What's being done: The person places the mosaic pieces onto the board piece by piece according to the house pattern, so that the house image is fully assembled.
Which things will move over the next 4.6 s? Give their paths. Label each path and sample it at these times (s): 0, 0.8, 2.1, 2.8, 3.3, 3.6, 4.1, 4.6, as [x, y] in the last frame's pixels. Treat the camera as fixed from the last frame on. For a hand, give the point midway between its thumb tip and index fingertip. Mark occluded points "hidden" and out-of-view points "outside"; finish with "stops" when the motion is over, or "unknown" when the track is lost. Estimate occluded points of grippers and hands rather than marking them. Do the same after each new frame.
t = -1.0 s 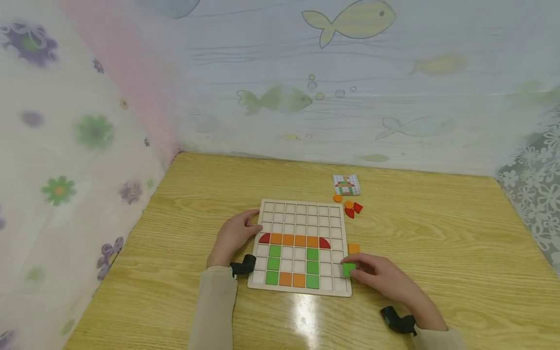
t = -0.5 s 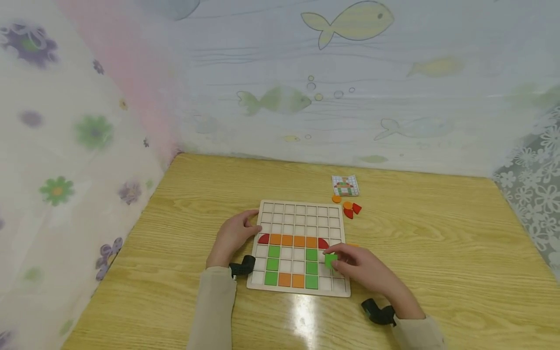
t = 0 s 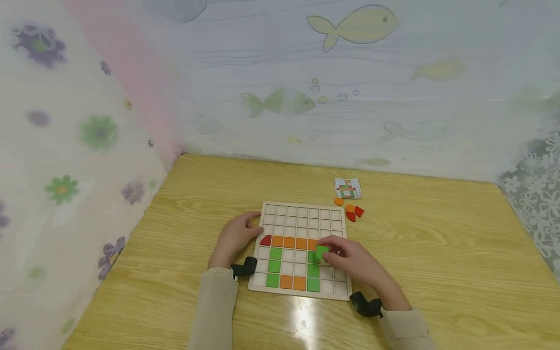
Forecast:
green square tile: [322, 253] [312, 240] [298, 227] [292, 228] stops
right hand: [316, 250] [307, 238] [295, 224] [290, 226] stops

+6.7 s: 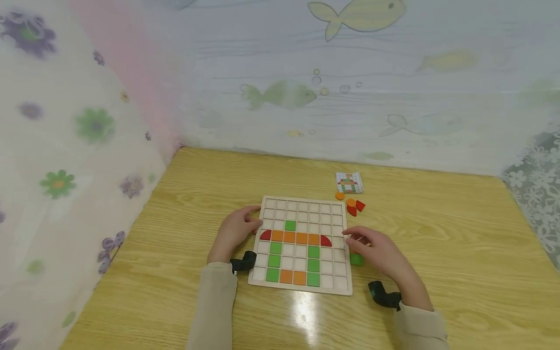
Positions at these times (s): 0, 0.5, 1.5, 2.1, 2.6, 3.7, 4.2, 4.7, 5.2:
green square tile: [357, 260] [357, 260] [357, 259] [359, 260] [361, 260] [357, 268] [352, 259] [339, 245] [326, 236]
right hand: [341, 237] [350, 249] [352, 259] [355, 262] [357, 262] [352, 260] [347, 252] [334, 239] [321, 231]

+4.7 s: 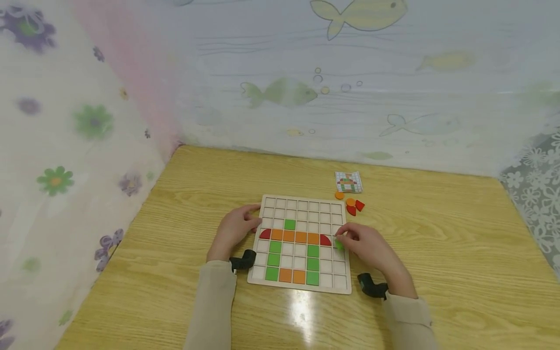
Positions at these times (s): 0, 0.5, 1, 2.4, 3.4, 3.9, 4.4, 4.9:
green square tile: [339, 244] [325, 236] [317, 231] [310, 222] [303, 224] stops
right hand: [334, 238] [321, 231] [313, 226] [308, 219] [303, 221] stops

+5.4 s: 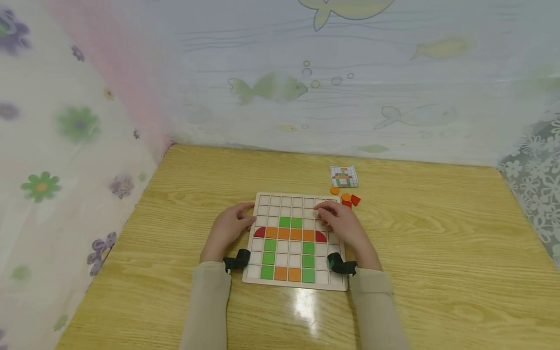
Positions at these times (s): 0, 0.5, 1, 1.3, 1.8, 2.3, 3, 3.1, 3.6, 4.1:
right hand: [314, 210] [326, 207] [339, 206] [345, 208] [344, 206] [341, 213] [342, 213] [342, 213] [342, 214] [345, 210]

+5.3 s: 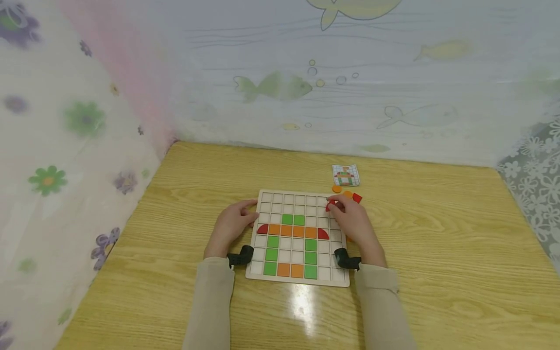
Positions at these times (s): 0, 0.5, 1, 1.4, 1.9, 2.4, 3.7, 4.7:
red quarter-circle tile: [330, 206] [316, 209] [303, 214] [295, 215] [287, 210] [280, 211] [276, 218] [276, 219]
right hand: [325, 203] [313, 208] [301, 209] [292, 210] [286, 206] [280, 209] [274, 214] [277, 214]

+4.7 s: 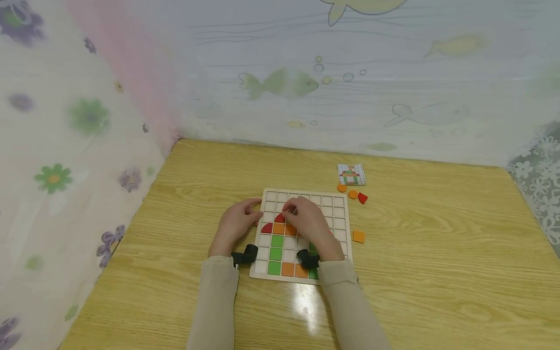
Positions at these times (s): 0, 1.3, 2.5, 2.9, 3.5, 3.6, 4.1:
right hand: [281, 213] [326, 205] [356, 200] [360, 197] [357, 199] [357, 199] [357, 206]

